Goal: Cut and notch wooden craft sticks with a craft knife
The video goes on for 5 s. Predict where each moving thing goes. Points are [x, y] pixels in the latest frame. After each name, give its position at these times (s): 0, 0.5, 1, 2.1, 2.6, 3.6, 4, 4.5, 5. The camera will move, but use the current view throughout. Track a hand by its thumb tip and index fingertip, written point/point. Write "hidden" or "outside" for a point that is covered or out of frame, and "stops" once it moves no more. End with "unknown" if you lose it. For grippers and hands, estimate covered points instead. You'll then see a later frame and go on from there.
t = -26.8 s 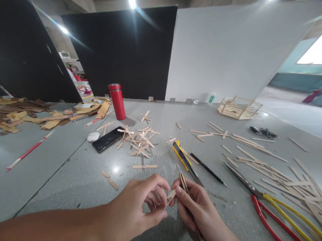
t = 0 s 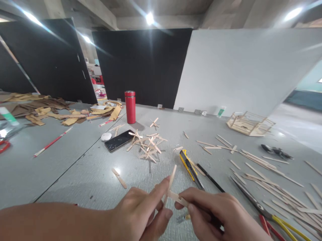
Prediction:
notched wooden craft stick: [170, 187] [175, 189] [177, 195] [170, 198] [174, 206] [166, 196] [165, 199] [163, 196] [164, 193]
notched wooden craft stick: hidden hidden [173, 198] [165, 203] [168, 209] [167, 197] [166, 201] [186, 185] [190, 165]
left hand: [162, 206]/[173, 178] [162, 210]/[174, 179] [174, 198]/[175, 180] [182, 222]/[174, 178] [180, 220]/[172, 179] [172, 205]/[165, 176] [175, 209]/[163, 182] [171, 198]/[159, 177] [174, 193]/[171, 174]

